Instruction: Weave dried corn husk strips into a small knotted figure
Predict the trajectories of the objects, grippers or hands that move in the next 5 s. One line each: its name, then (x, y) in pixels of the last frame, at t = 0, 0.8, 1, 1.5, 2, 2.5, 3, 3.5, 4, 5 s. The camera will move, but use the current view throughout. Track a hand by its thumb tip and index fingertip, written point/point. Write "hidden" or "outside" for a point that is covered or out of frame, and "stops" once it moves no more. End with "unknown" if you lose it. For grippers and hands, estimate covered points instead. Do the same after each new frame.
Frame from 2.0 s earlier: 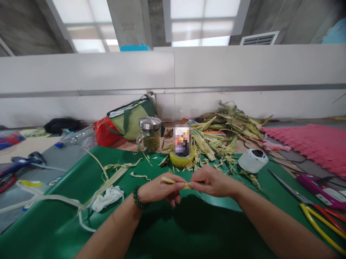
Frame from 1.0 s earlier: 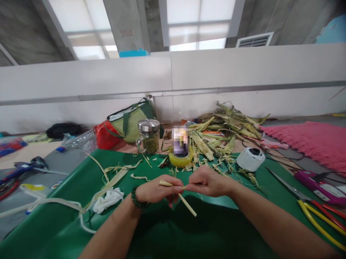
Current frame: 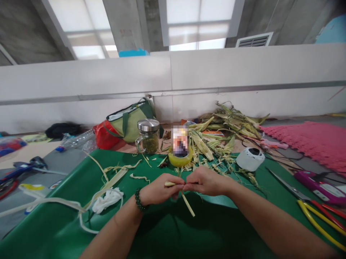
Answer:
knotted corn husk strips: (181, 189) (179, 190) (182, 190) (182, 177) (185, 182) (185, 181) (187, 183) (187, 183) (185, 180) (181, 179)
left hand: (190, 186)/(183, 197) (186, 188)/(183, 196) (189, 189)/(186, 195) (185, 174)/(187, 178) (190, 177)/(197, 173) (189, 178)/(196, 174) (190, 181)/(198, 176) (190, 182)/(197, 177) (189, 178)/(197, 173) (186, 181)/(187, 171)
right hand: (183, 189)/(198, 191) (184, 191)/(200, 193) (185, 188)/(203, 190) (189, 179)/(190, 186) (182, 182)/(177, 189) (181, 182)/(176, 183) (184, 189)/(180, 188) (183, 187)/(179, 188) (184, 186)/(178, 182) (181, 175)/(188, 183)

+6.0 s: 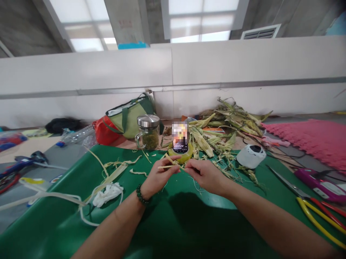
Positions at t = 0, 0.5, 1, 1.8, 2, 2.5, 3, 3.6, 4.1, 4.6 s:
knotted corn husk strips: (177, 166) (184, 174) (184, 168) (182, 170) (183, 170) (180, 164) (181, 167) (187, 179) (188, 179) (180, 167)
left hand: (182, 164)/(181, 160) (188, 178)/(181, 171) (190, 172)/(190, 167) (190, 173)/(190, 171) (190, 170)/(190, 174) (185, 166)/(184, 164) (184, 169)/(184, 165) (192, 178)/(193, 186) (190, 177)/(192, 185) (184, 162)/(185, 170)
right hand: (186, 169)/(188, 175) (184, 166)/(184, 168) (186, 159)/(186, 162) (187, 168)/(185, 161) (185, 167)/(191, 174) (184, 168)/(189, 178) (183, 169)/(190, 180) (181, 164)/(185, 170) (180, 163)/(185, 168) (184, 160)/(187, 171)

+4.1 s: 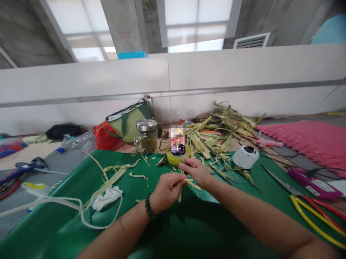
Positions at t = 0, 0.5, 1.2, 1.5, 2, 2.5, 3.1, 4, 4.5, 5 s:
knotted corn husk strips: (184, 180) (177, 169) (174, 170) (174, 171) (171, 164) (172, 163) (172, 165) (179, 169) (173, 164) (174, 163)
left hand: (186, 178)/(189, 186) (180, 164)/(182, 172) (179, 167)/(179, 173) (180, 166)/(179, 172) (180, 166)/(175, 164) (178, 162)/(178, 169) (176, 160)/(179, 166) (187, 170)/(188, 174) (178, 160)/(178, 162) (175, 158)/(175, 161)
right hand: (177, 164)/(182, 170) (181, 162)/(184, 173) (183, 167)/(191, 179) (181, 166)/(188, 178) (173, 171)/(181, 182) (174, 174)/(183, 183) (180, 164)/(188, 172) (180, 164)/(184, 169) (183, 154)/(185, 162) (177, 167)/(180, 175)

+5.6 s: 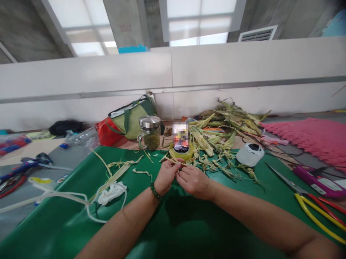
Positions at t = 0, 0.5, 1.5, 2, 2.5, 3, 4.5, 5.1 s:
left hand: (185, 162)/(183, 160) (181, 157)/(182, 156) (187, 168)/(180, 164) (188, 172)/(181, 164) (186, 162)/(187, 169) (186, 161)/(189, 163) (185, 167)/(185, 172) (173, 155)/(184, 155)
right hand: (178, 179)/(176, 178) (176, 179)/(175, 179) (187, 160)/(188, 162) (186, 169)/(185, 167) (183, 162)/(184, 153) (187, 157)/(190, 164) (187, 164)/(191, 169) (185, 160)/(184, 160)

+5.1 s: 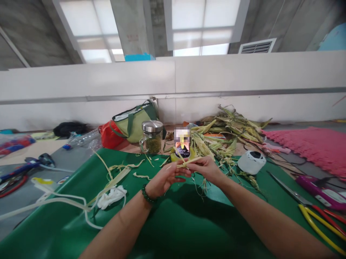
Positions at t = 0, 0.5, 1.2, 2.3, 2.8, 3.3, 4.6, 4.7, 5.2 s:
left hand: (175, 160)/(186, 160) (187, 171)/(187, 172) (185, 164)/(189, 169) (188, 166)/(191, 165) (187, 167)/(190, 163) (187, 168)/(188, 163) (188, 169)/(191, 164) (189, 169)/(191, 164) (185, 166)/(186, 165)
right hand: (187, 165)/(185, 165) (184, 170)/(182, 171) (183, 170)/(182, 172) (184, 167)/(187, 171) (180, 179)/(177, 179) (182, 174)/(180, 178) (185, 167)/(185, 170) stops

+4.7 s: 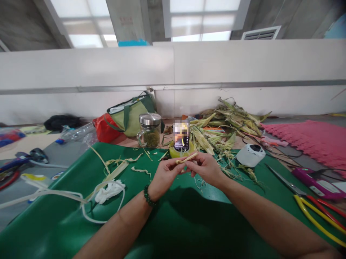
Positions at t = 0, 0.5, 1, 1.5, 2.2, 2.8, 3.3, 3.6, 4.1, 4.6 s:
left hand: (188, 164)/(190, 158) (184, 161)/(186, 159) (185, 160)/(184, 162) (187, 164)/(187, 162) (189, 169)/(191, 167) (185, 163)/(184, 164) (186, 163)/(185, 163) (188, 168)/(186, 168) (187, 164)/(185, 166) (188, 165)/(184, 169)
right hand: (183, 163)/(184, 164) (183, 161)/(185, 164) (186, 156)/(194, 150) (184, 164)/(179, 164) (181, 164)/(187, 151) (188, 161)/(187, 156) (185, 165)/(178, 164) (180, 165)/(175, 165) (185, 161)/(185, 163) (182, 171)/(176, 169)

